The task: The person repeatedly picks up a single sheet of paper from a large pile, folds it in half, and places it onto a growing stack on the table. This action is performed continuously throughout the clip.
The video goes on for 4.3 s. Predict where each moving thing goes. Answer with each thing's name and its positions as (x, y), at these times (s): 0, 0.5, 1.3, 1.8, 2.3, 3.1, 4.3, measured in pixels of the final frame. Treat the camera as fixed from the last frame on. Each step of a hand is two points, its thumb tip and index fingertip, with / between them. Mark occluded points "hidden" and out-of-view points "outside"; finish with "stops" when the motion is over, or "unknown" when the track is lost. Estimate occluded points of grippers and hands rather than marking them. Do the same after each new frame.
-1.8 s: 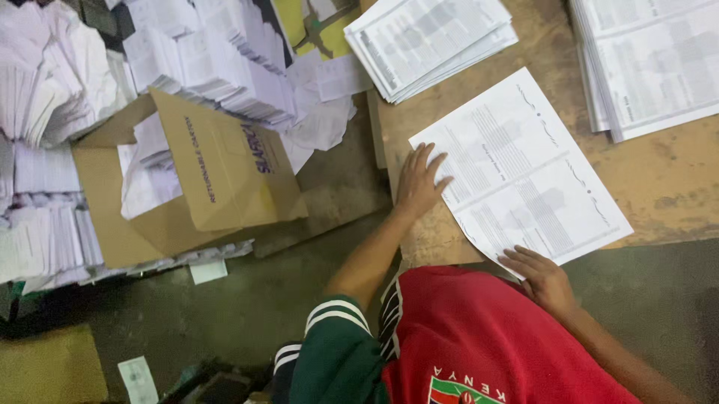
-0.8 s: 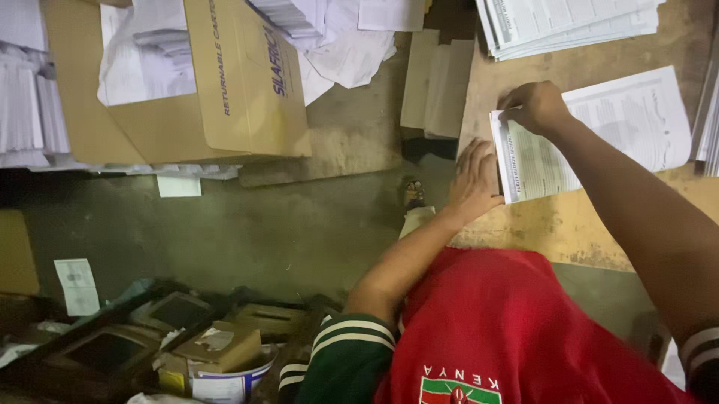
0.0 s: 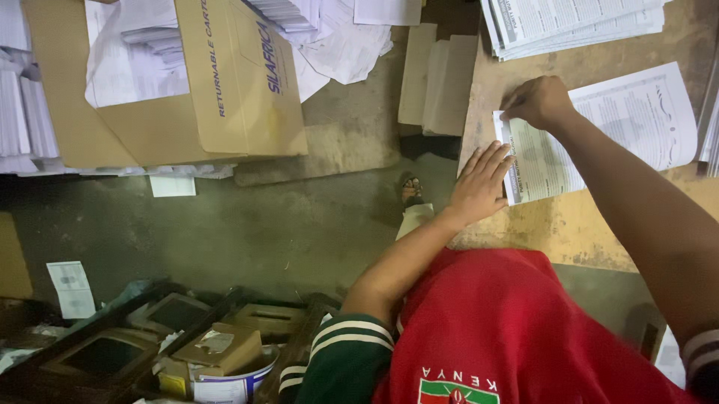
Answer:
printed paper sheet: (599, 132) (597, 132) (588, 138) (588, 136) (571, 140) (597, 120) (572, 16)
printed paper sheet: outside outside outside outside outside outside (614, 180)
left hand: (506, 203)/(512, 158) (504, 201)/(511, 158) (498, 196)/(510, 157) (509, 199)/(509, 153) (501, 197)/(521, 154) (545, 166)/(558, 149) (512, 191)/(509, 144)
right hand: (503, 114)/(507, 105) (497, 114)/(506, 104) (517, 218)/(512, 199) (525, 222)/(517, 207) (660, 193)/(670, 181) (701, 159)/(718, 157) (554, 277)/(539, 261)

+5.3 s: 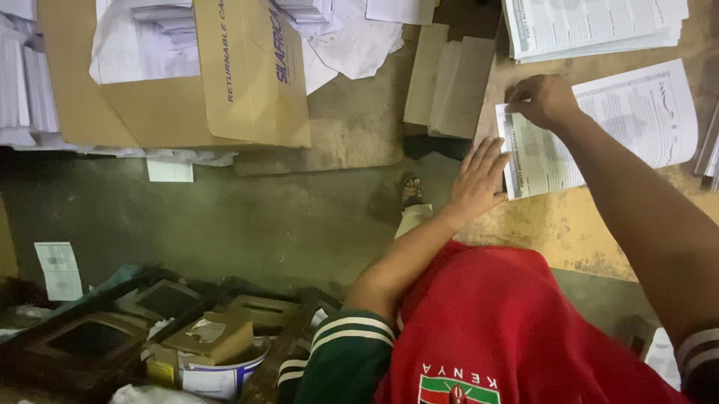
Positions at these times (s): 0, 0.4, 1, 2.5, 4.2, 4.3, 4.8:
printed paper sheet: (601, 127) (601, 125) (599, 125) (598, 134) (583, 112) (586, 112) outside
left hand: (505, 198)/(509, 154) (506, 196)/(510, 150) (506, 195)/(509, 151) (508, 190)/(506, 148) (532, 128)/(521, 123) (534, 121)/(527, 117) outside
right hand: (507, 107)/(511, 102) (505, 105)/(513, 103) (504, 107)/(509, 103) (517, 219)/(516, 200) unknown

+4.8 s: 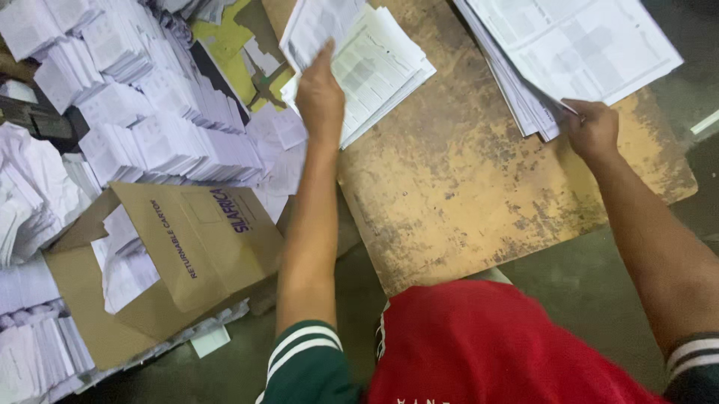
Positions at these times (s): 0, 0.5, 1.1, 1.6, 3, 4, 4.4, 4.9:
printed paper sheet: (322, 25) (350, 104) stops
printed paper sheet: (567, 34) (463, 184) (285, 234) (156, 269) (194, 237) (361, 247) (433, 249) (471, 242)
left hand: (321, 76)/(328, 46) (407, 175)/(400, 159) (436, 234)/(406, 188) (425, 222)/(406, 189) (431, 238)/(420, 219) (412, 199)/(382, 167) (420, 217)/(380, 165) (419, 216)/(380, 163)
right hand: (565, 110)/(562, 101) (512, 264)/(495, 248) (478, 200)/(480, 196) (444, 185)/(442, 186) (377, 161)/(386, 157) (415, 213)/(423, 217) (493, 316)/(496, 314) (469, 281)/(468, 274)

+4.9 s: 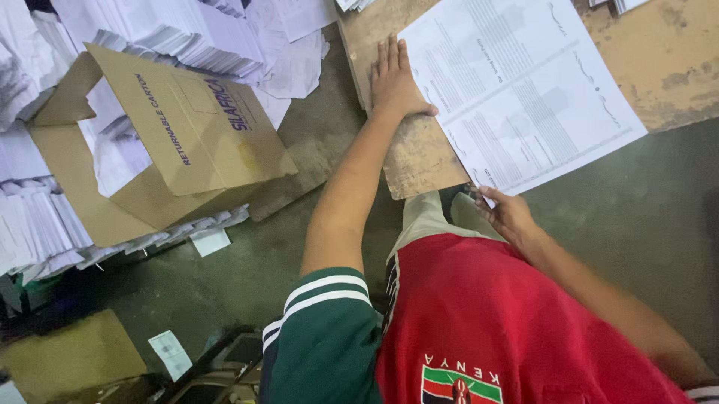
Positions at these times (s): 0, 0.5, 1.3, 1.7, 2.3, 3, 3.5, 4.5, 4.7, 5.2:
printed paper sheet: (520, 84) (517, 85) (515, 88) (512, 91) (506, 19) (483, 15) stops
left hand: (437, 113)/(400, 41) (437, 114)/(400, 41) (435, 117)/(398, 44) (437, 116)/(399, 46) (446, 121)/(404, 58) (445, 124)/(415, 68) (446, 125)/(416, 68) (444, 127)/(413, 67) (443, 124)/(412, 67) (436, 124)/(412, 68)
right hand: (481, 190)/(480, 184) (480, 190)/(479, 192) (500, 225)/(503, 233) (498, 201)/(497, 199) (422, 30)/(422, 31) (413, 41)/(414, 34) (411, 38)/(410, 34) (405, 38)/(404, 36) (406, 40)/(406, 37) (438, 83)/(441, 84)

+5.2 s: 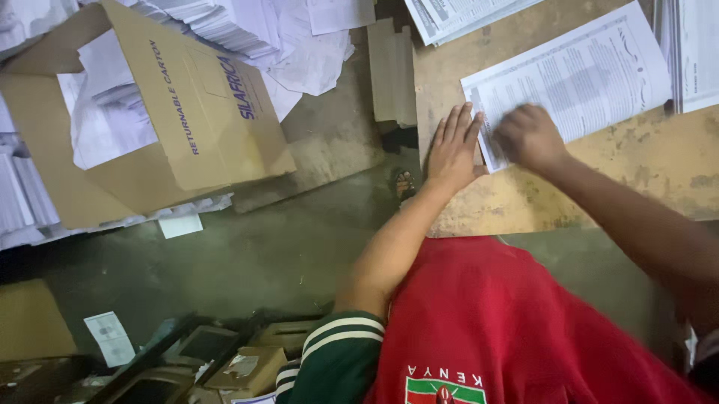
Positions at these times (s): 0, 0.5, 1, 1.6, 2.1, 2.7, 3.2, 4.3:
printed paper sheet: (567, 85) (574, 93) (583, 91) (572, 103) (570, 81) outside outside outside
printed paper sheet: (701, 50) (701, 50) (701, 50) (701, 50) outside (644, 105) (558, 154) (553, 94)
left hand: (487, 171)/(480, 114) (482, 156)/(479, 113) (490, 166)/(478, 111) (505, 179)/(518, 124) (508, 131)/(525, 108) (459, 4)/outside (489, 161)/(477, 125) (479, 178)/(473, 119)
right hand: (495, 131)/(498, 133) (501, 182)/(491, 168) (547, 170)/(538, 154) (654, 122)/(652, 120) (685, 83)/(690, 82) (584, 218)/(586, 191) (535, 262)/(517, 241) (467, 85)/(474, 77)

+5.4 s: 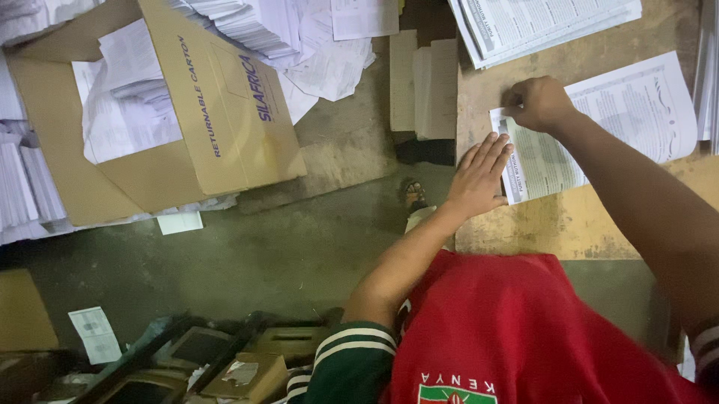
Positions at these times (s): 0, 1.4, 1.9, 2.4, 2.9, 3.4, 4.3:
printed paper sheet: (595, 127) (594, 129) (596, 135) (601, 131) (590, 139) (590, 138) outside
left hand: (505, 202)/(511, 147) (502, 201)/(506, 148) (501, 191)/(507, 143) (504, 202)/(505, 144) (500, 202)/(500, 144) (535, 212)/(552, 153) (531, 31)/outside
right hand: (505, 108)/(511, 104) (497, 121)/(508, 110) (513, 222)/(510, 198) (514, 224)/(510, 207) (597, 198)/(594, 183) (704, 152)/(714, 154) (695, 191)/(695, 170)

